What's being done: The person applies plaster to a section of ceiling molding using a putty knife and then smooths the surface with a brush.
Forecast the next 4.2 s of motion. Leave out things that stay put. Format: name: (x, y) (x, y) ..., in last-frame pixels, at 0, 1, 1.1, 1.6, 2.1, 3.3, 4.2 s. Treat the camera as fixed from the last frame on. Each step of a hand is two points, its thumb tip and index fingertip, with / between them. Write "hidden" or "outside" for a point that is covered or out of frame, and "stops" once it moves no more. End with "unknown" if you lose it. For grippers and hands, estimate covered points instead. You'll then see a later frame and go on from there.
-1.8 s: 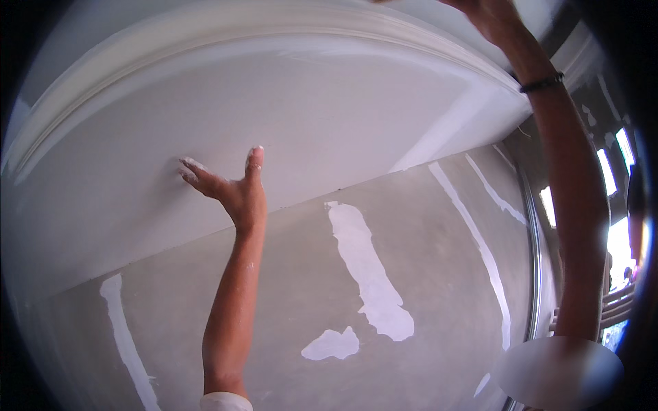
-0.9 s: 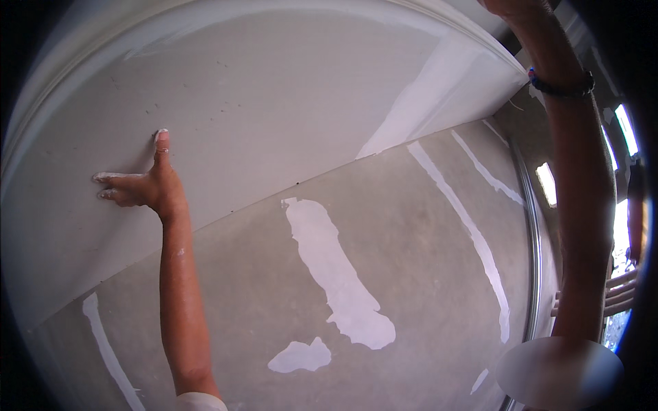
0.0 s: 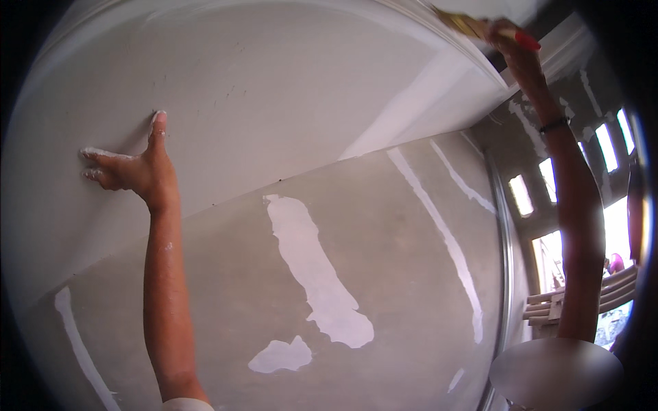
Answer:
wooden paintbrush with yellow band and red-tipped handle: (483, 29) outside hidden (500, 41) (429, 7) (482, 29) (474, 29)
left hand: (166, 115)/(89, 155) (196, 142)/(127, 140) (197, 142)/(128, 139) (191, 153)/(121, 146) (186, 159)/(117, 153) (187, 163)/(119, 154) (234, 204)/(188, 178)
right hand: (495, 34)/(489, 29) (514, 7)/outside unknown

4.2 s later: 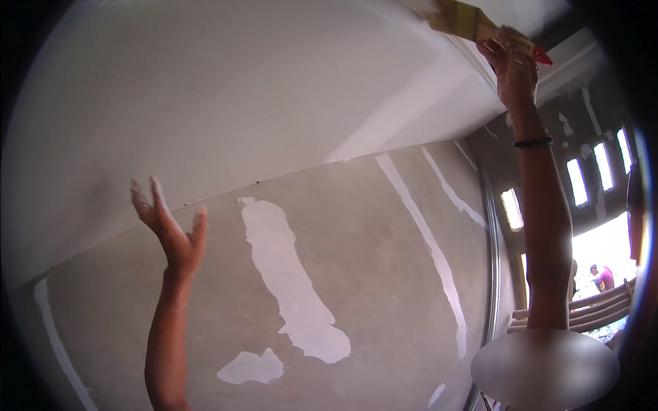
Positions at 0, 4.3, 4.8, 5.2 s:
wooden paintbrush with yellow band and red-tipped handle: (483, 29) outside (521, 410) (516, 390)
right hand: (506, 36)/(498, 27) outside (528, 407)/(527, 409) (527, 385)/(523, 386)

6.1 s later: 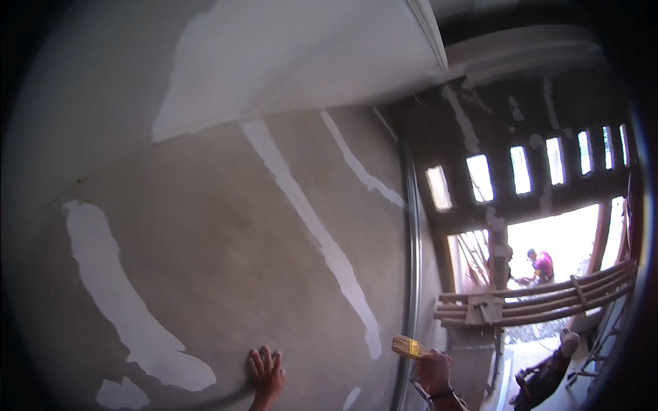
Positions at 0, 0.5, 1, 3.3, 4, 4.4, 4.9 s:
wooden paintbrush with yellow band and red-tipped handle: (417, 350) (430, 298) (494, 73) hidden (469, 17) hidden outside
left hand: (284, 373)/(278, 354) (289, 345)/(266, 322) unknown
right hand: (438, 353)/(433, 352) (446, 305)/(445, 300) (535, 110)/(526, 88) unknown

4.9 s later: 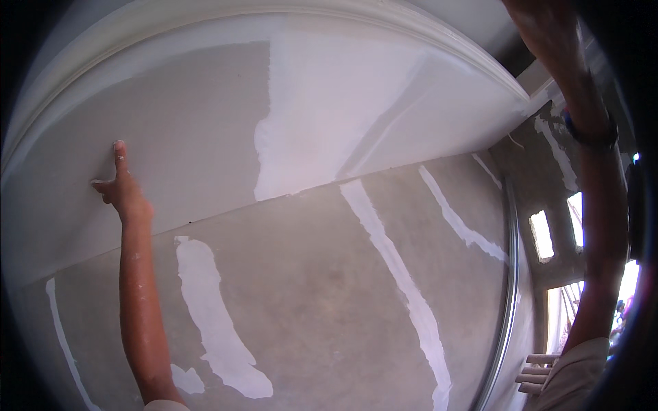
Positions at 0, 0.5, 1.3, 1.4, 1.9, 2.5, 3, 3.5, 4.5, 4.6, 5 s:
wooden paintbrush with yellow band and red-tipped handle: (462, 15) (533, 68) outside outside (464, 29) outside outside (503, 26) (534, 60) (521, 36) (471, 25)
left hand: (124, 145)/(99, 181) (136, 136)/(105, 168) (137, 138)/(108, 159) (134, 139)/(107, 159) (131, 139)/(108, 152) (140, 134)/(108, 160) (137, 139)/(110, 160) (129, 142)/(113, 144) (135, 135)/(104, 173) (129, 146)/(100, 183) (129, 144)/(100, 180)
right hand: (491, 2)/outside (527, 63)/(523, 54) (420, 2)/outside (421, 5)/outside (478, 34)/(488, 21) outside unknown

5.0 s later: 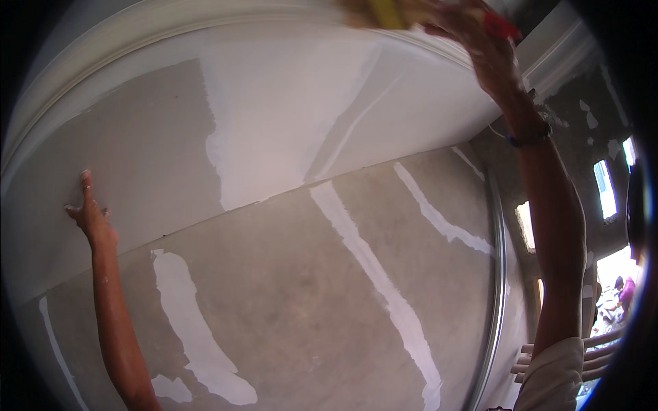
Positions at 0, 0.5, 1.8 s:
wooden paintbrush with yellow band and red-tipped handle: (416, 13) (439, 14) (373, 1)
right hand: (454, 33)/(443, 11) (461, 8)/outside (413, 21)/(390, 3)

